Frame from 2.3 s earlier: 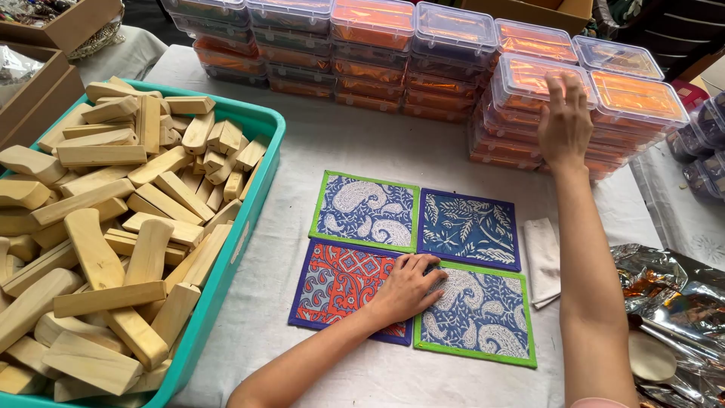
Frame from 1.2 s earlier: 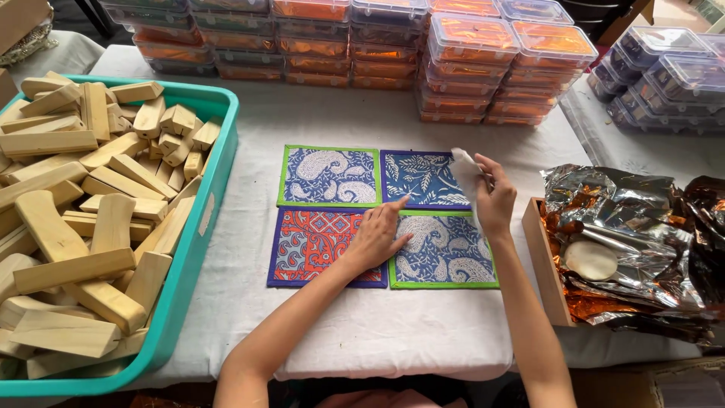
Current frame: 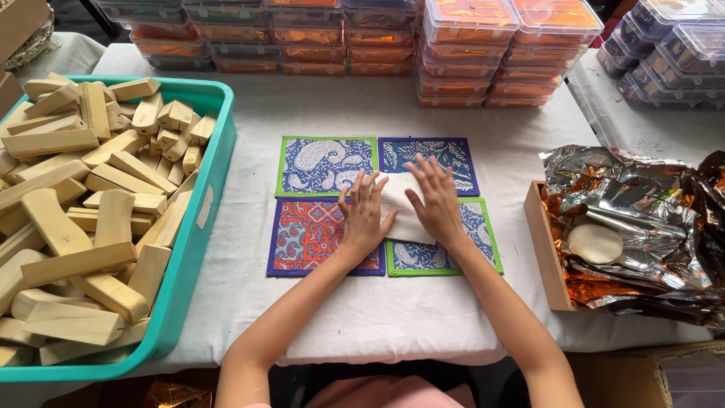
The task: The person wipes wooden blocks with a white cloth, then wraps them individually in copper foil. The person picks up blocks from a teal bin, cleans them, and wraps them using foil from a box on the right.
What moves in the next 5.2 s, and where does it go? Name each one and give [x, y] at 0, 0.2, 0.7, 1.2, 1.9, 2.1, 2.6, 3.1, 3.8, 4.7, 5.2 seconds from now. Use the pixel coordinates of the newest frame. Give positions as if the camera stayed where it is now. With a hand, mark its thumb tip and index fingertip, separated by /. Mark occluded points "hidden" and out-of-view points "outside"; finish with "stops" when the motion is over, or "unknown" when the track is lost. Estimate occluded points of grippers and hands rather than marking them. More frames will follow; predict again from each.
white cloth: [402, 207] [402, 210] [400, 209] [396, 211] [406, 181] [423, 192] stops
pale wooden block: hidden hidden hidden hidden hidden hidden hidden hidden hidden [180, 140] [392, 182]
pale wooden block: hidden hidden hidden hidden hidden hidden hidden hidden hidden [153, 115] [375, 154]
left hand: [398, 214]/[384, 178] [401, 218]/[394, 185] [398, 221]/[391, 192] [381, 205]/[358, 174] [482, 190]/[461, 140] [404, 161]/[372, 101] [157, 167]/[118, 144] [183, 165]/[169, 112] [177, 178]/[152, 150] [164, 126]/[154, 131] [398, 163]/[376, 157]
right hand: [407, 190]/[414, 161] [398, 207]/[397, 182] [466, 209]/[478, 175] [391, 198]/[388, 184] [447, 180]/[425, 171] [449, 176]/[420, 167] [451, 178]/[416, 173] [456, 176]/[415, 172] [458, 178]/[415, 172] [456, 179]/[420, 170] [446, 178]/[414, 168]

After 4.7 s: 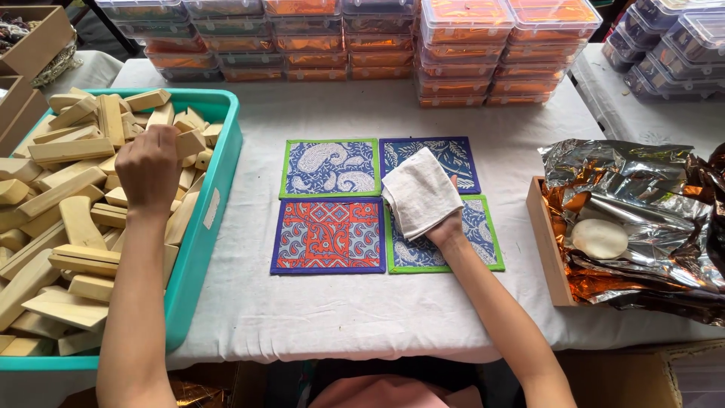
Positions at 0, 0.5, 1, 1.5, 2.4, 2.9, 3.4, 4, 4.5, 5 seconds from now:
white cloth: [420, 193] [422, 192] [414, 203] [440, 189] [419, 205] [424, 210] [446, 174] [416, 206] [430, 202] [422, 198]
pale wooden block: [187, 144] [392, 179] [410, 177] [451, 169] [408, 174] [423, 192] [446, 199] [415, 183] [413, 189] [428, 190]
pale wooden block: [162, 120] [374, 152] [396, 184] [392, 203] stops
left hand: [172, 131]/[163, 135] [397, 161]/[376, 156] [412, 181]/[395, 175] [428, 201]/[399, 160] [406, 198]/[394, 153] [419, 198]/[418, 176] [442, 233]/[444, 228] [420, 219]/[392, 169] [393, 186]/[393, 176] [429, 218]/[395, 173]
right hand: [457, 176]/[421, 168] [447, 175]/[415, 166] [426, 178]/[409, 175] [463, 164]/[440, 165] [418, 181]/[410, 174] [443, 171]/[432, 179] [459, 172]/[453, 163] [423, 185]/[416, 174] [431, 181]/[425, 176] [440, 178]/[424, 175]

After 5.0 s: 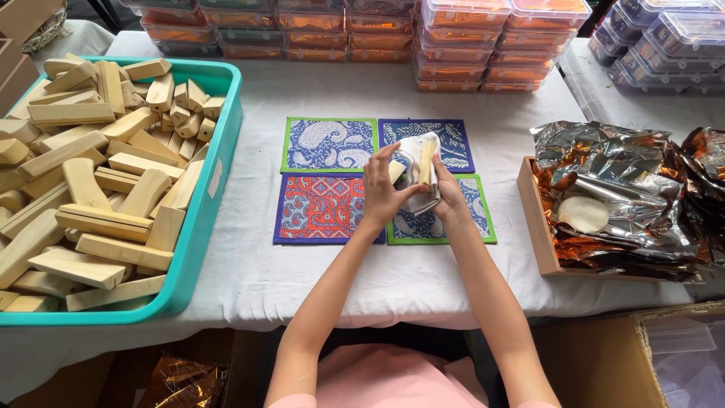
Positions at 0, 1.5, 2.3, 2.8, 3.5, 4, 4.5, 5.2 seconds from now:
white cloth: [419, 172] [410, 173] [455, 159] [403, 176] [420, 154] [436, 162] [417, 173] [454, 155]
pale wooden block: [426, 163] [415, 144] [438, 185] [408, 145] hidden hidden hidden [411, 165]
pale wooden block: [394, 172] [394, 172] [394, 172] [396, 167] [398, 158] [419, 174] [402, 154] [446, 187]
left hand: [427, 189]/[396, 143] [413, 181]/[383, 137] [429, 198]/[425, 172] [412, 182]/[378, 138] [404, 168]/[394, 148] [431, 205]/[419, 153] [411, 187]/[394, 135] [440, 208]/[439, 189]
right hand: [438, 153]/[421, 150] [424, 152]/[418, 143] [476, 144]/[463, 146] [416, 155]/[406, 147] [444, 146]/[425, 141] [453, 147]/[443, 136] [416, 159]/[411, 156] [471, 146]/[456, 142]

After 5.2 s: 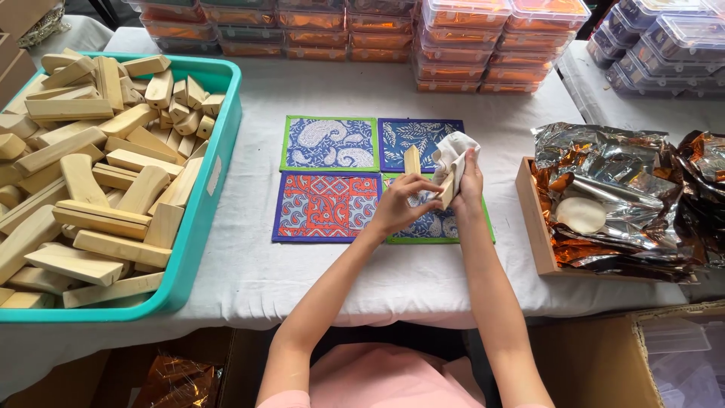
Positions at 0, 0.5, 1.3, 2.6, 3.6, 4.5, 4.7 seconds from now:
white cloth: [454, 156] [407, 175] [441, 155] [412, 152] [258, 154] [267, 168] [267, 168]
pale wooden block: [446, 188] [402, 148] [440, 183] hidden [400, 177] stops
left hand: [441, 209]/[440, 190] [415, 181]/[370, 135] [449, 206]/[429, 156] [428, 182]/[414, 152] [283, 151]/[283, 135] [416, 204]/[386, 149] [417, 203]/[388, 150]
right hand: [472, 147]/[457, 144] [415, 158]/[406, 151] [464, 148]/[442, 144] [447, 151]/[425, 140] [447, 145]/[432, 145] [418, 166]/[418, 154] [416, 166]/[417, 154]

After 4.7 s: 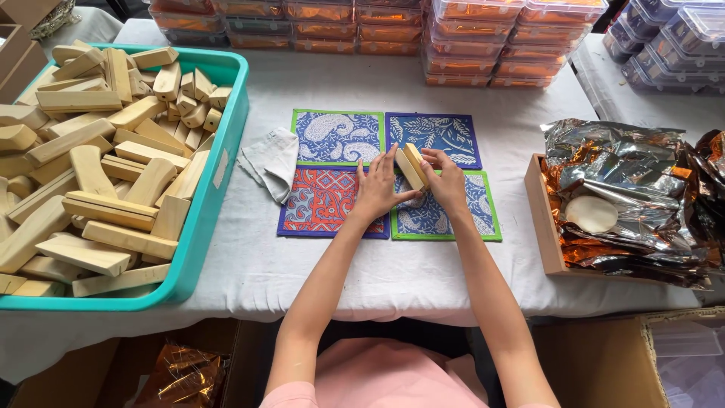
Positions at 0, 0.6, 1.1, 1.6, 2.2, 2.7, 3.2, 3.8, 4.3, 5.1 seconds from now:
pale wooden block: [417, 165] [414, 164] [416, 164] [418, 164] [413, 154] [410, 151] [419, 164] stops
pale wooden block: [407, 170] [407, 168] [407, 168] [409, 168] [410, 164] [409, 161] [419, 174] stops
left hand: [422, 198]/[393, 144] [424, 196]/[395, 142] [424, 195]/[395, 142] [419, 194]/[396, 142] [393, 148]/[391, 141] [386, 149]/[386, 149] [406, 179]/[394, 148] [401, 181]/[403, 156] [409, 183]/[407, 161] [418, 175]/[406, 146]
right hand: [422, 161]/[423, 149] [415, 165]/[419, 151] [412, 168]/[417, 154] [402, 181]/[417, 154] [409, 171]/[416, 144] [414, 172]/[423, 135] [431, 187]/[433, 158] [429, 182]/[432, 160] [431, 185]/[429, 161] [445, 151]/[457, 133]

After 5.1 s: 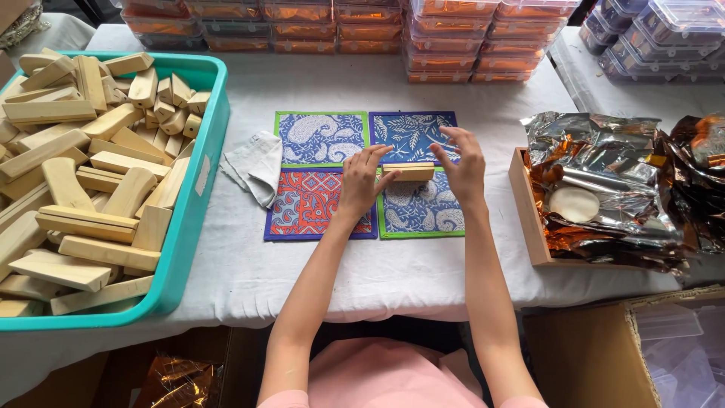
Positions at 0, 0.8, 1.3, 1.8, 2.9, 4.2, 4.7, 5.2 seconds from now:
copper and silver foil sheet: [595, 179] [577, 165] [594, 167] [611, 138] [396, 149] [369, 136] [395, 134] [389, 134]
left hand: [401, 174]/[388, 145] [389, 166]/[380, 142] [388, 166]/[380, 142] [389, 166]/[381, 142] [376, 154]/[346, 122] [365, 144]/[374, 144] [402, 164]/[397, 158] [416, 176]/[399, 139]
right hand: [428, 149]/[439, 130] [574, 171]/[572, 160] [606, 146]/[613, 136] [682, 92]/[688, 88] [451, 145]/[449, 133] [426, 152]/[403, 140] [422, 157]/[421, 141] [421, 164]/[418, 133]

